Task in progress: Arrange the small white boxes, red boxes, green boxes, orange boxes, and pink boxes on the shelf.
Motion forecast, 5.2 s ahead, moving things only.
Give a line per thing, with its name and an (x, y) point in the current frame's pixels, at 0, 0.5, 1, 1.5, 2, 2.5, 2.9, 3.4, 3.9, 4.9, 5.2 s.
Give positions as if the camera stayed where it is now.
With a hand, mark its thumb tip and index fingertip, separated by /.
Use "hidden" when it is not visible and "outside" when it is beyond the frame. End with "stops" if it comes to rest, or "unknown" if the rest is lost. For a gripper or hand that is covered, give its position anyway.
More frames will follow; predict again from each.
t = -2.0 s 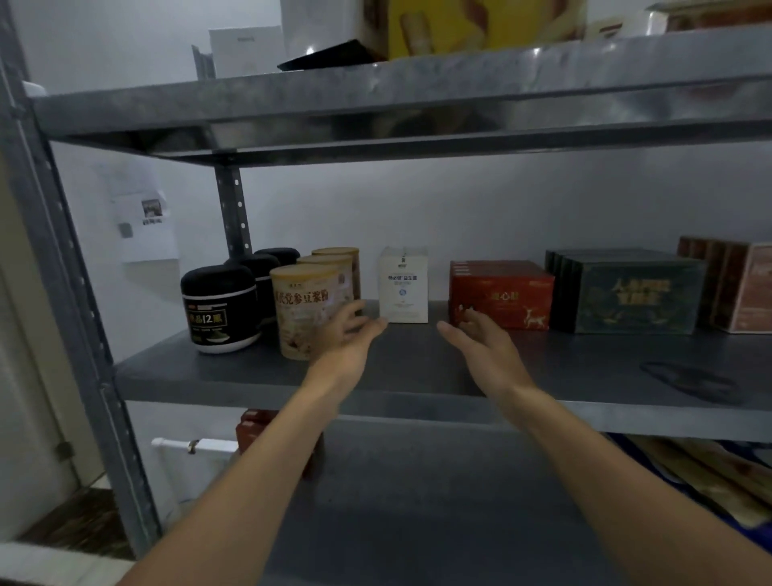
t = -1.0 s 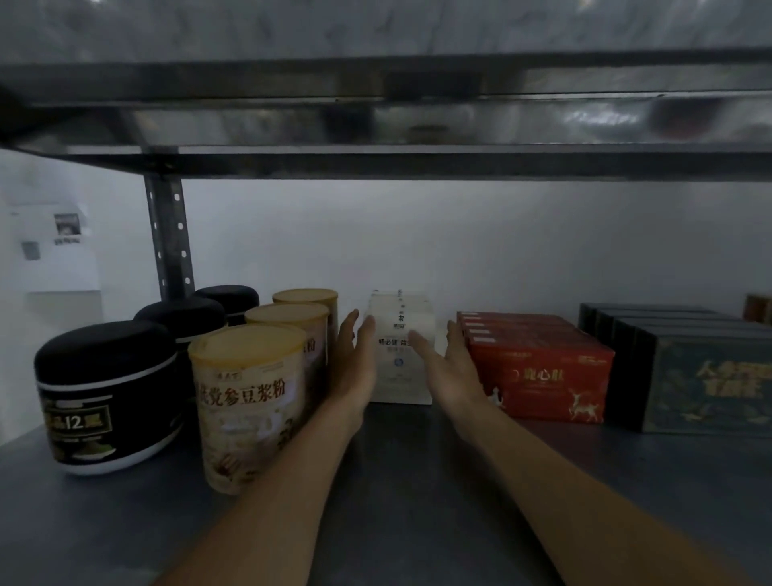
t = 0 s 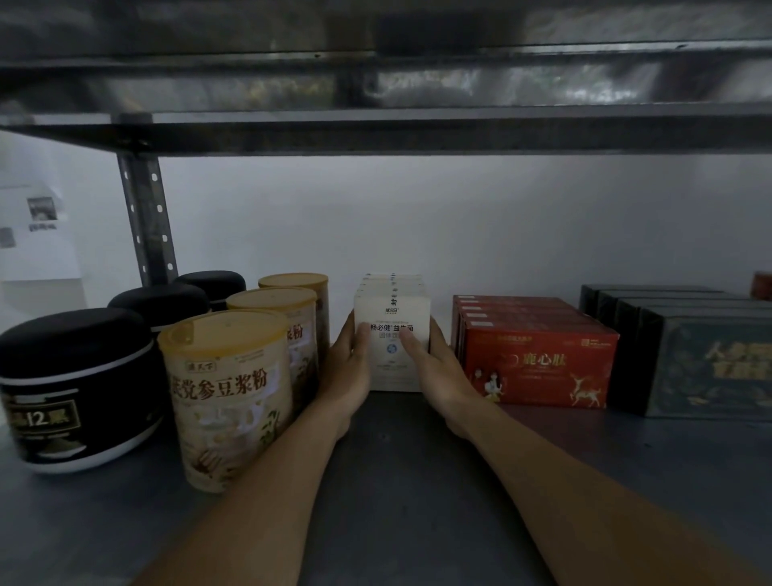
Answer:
row of red boxes: (536, 355) (536, 355) (536, 355) (536, 355) (536, 353) (534, 352) (529, 352) (531, 352) (531, 353) (572, 351) (572, 351)
left hand: (364, 320)/(368, 301) (362, 324)/(370, 307) (360, 345)/(339, 325) (425, 378)/(398, 338) (519, 347)/(491, 310) (533, 351)/(501, 299) (524, 349)/(482, 295) (525, 349)/(484, 299) (525, 349)/(485, 299) (569, 337)/(536, 290) (673, 344)/(630, 288)
right hand: (403, 328)/(408, 306) (402, 329)/(414, 307) (394, 353)/(407, 332) (518, 411)/(560, 353) (574, 373)/(610, 321) (555, 359)/(591, 302) (547, 358)/(580, 310) (549, 357)/(585, 309) (549, 356)/(578, 306) (637, 385)/(662, 312) (768, 379)/outside

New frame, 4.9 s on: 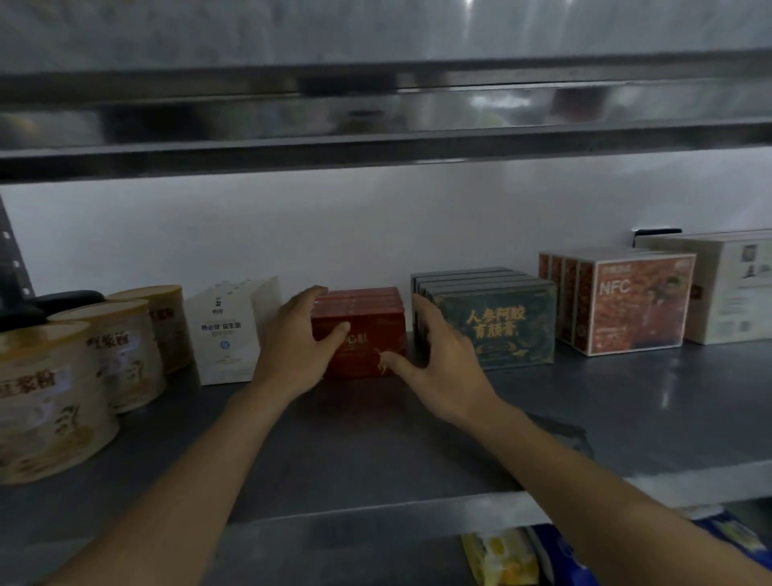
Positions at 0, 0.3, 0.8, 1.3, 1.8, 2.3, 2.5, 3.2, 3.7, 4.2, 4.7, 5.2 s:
left hand: (348, 318)/(326, 283) (411, 315)/(388, 275) (473, 312)/(435, 265) (468, 318)/(422, 286) (457, 319)/(434, 293) (452, 318)/(433, 295) (451, 319)/(432, 296) (466, 296)/(433, 286) (463, 298)/(434, 290) (462, 299)/(434, 291) (463, 300)/(427, 299) (464, 302)/(439, 289)
right hand: (385, 350)/(412, 291) (457, 333)/(485, 266) (509, 304)/(545, 259) (511, 310)/(527, 276) (514, 315)/(522, 280) (508, 316)/(522, 279) (508, 315)/(522, 278) (520, 279)/(515, 281) (521, 279)/(521, 285) (522, 280)/(513, 281) stops

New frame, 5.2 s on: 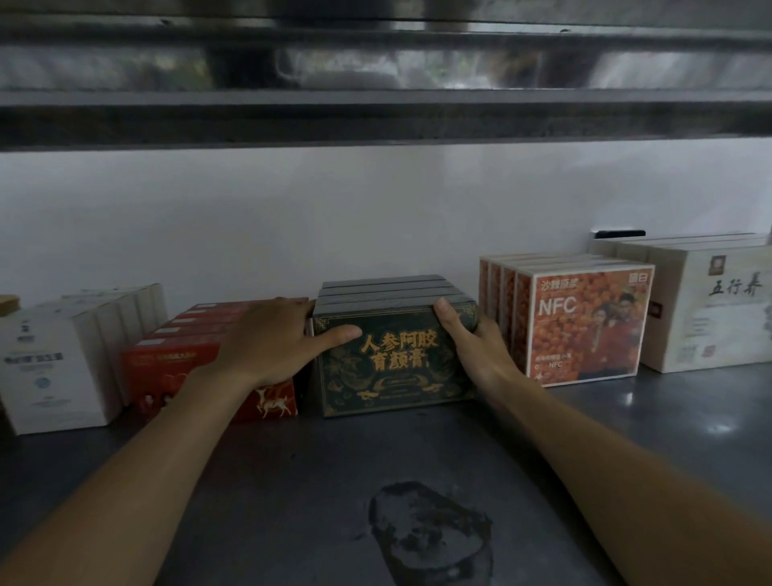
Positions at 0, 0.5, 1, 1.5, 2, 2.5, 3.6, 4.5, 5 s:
row of dark green boxes: (396, 350) (394, 351) (364, 351) stops
row of orange NFC boxes: (579, 321) (579, 321) (579, 321) (579, 321) (597, 323) (585, 323) (575, 324) stops
left hand: (356, 328)/(345, 305) (357, 327)/(341, 308) (371, 304)/(333, 268) (535, 298)/(505, 244) (606, 308)/(524, 249) (586, 325)/(531, 284) (575, 325)/(530, 286) (593, 295)/(549, 241) (746, 291)/(695, 251)
right hand: (436, 300)/(433, 299) (436, 301)/(432, 300) (431, 314)/(472, 275) (609, 311)/(634, 248) (593, 307)/(627, 251) (599, 317)/(592, 289) (590, 315)/(587, 289) (682, 345)/(683, 294) outside

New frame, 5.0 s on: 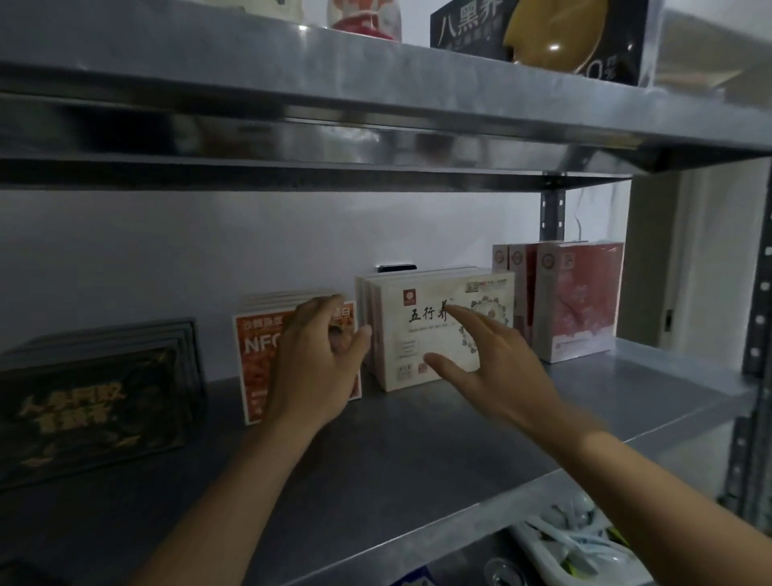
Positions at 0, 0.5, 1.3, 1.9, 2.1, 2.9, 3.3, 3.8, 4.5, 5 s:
row of pink blossom boxes: (577, 301) (577, 301) (577, 301) (577, 301) (577, 301) (577, 301) (577, 301) (577, 301) (553, 306) (546, 305)
left hand: (365, 322)/(344, 289) (447, 295)/(415, 258) (436, 324)/(393, 287) (432, 324)/(390, 290) (438, 323)/(396, 292) (438, 318)/(382, 276) (477, 303)/(453, 258) (582, 299)/(555, 245) (579, 333)/(556, 276) (565, 330)/(539, 279)
right hand: (425, 351)/(446, 300) (489, 307)/(500, 261) (479, 313)/(482, 294) (480, 313)/(483, 292) (480, 312)/(485, 291) (485, 311)/(498, 283) (525, 316)/(536, 280) (584, 302)/(625, 248) (578, 319)/(595, 273) (571, 317)/(586, 279)

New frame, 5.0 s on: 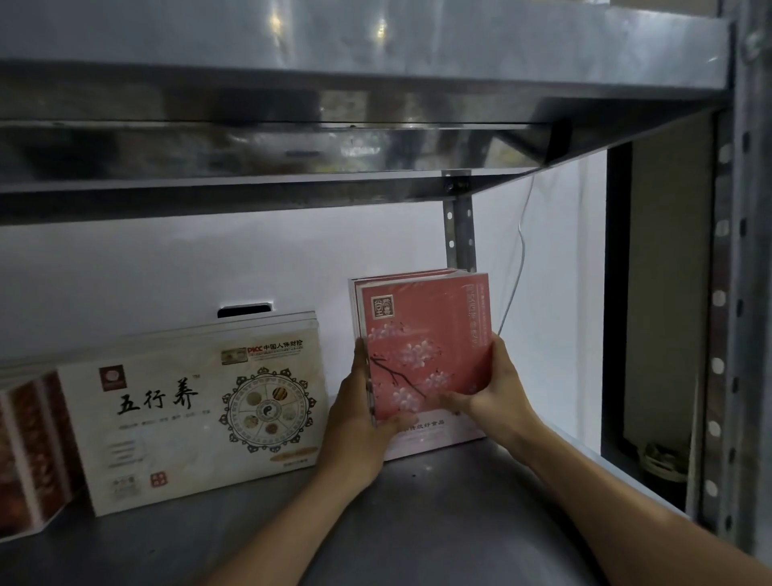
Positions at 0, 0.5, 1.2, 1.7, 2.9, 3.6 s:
left hand: (417, 415)/(364, 337) (419, 415)/(369, 342) (425, 412)/(390, 358) (427, 414)/(390, 357) (422, 414)/(389, 360) (393, 412)/(346, 372)
right hand: (424, 394)/(466, 330) (424, 391)/(468, 330) (429, 385)/(472, 331) (447, 367)/(456, 346) (448, 360)/(460, 341) (472, 352)/(493, 343)

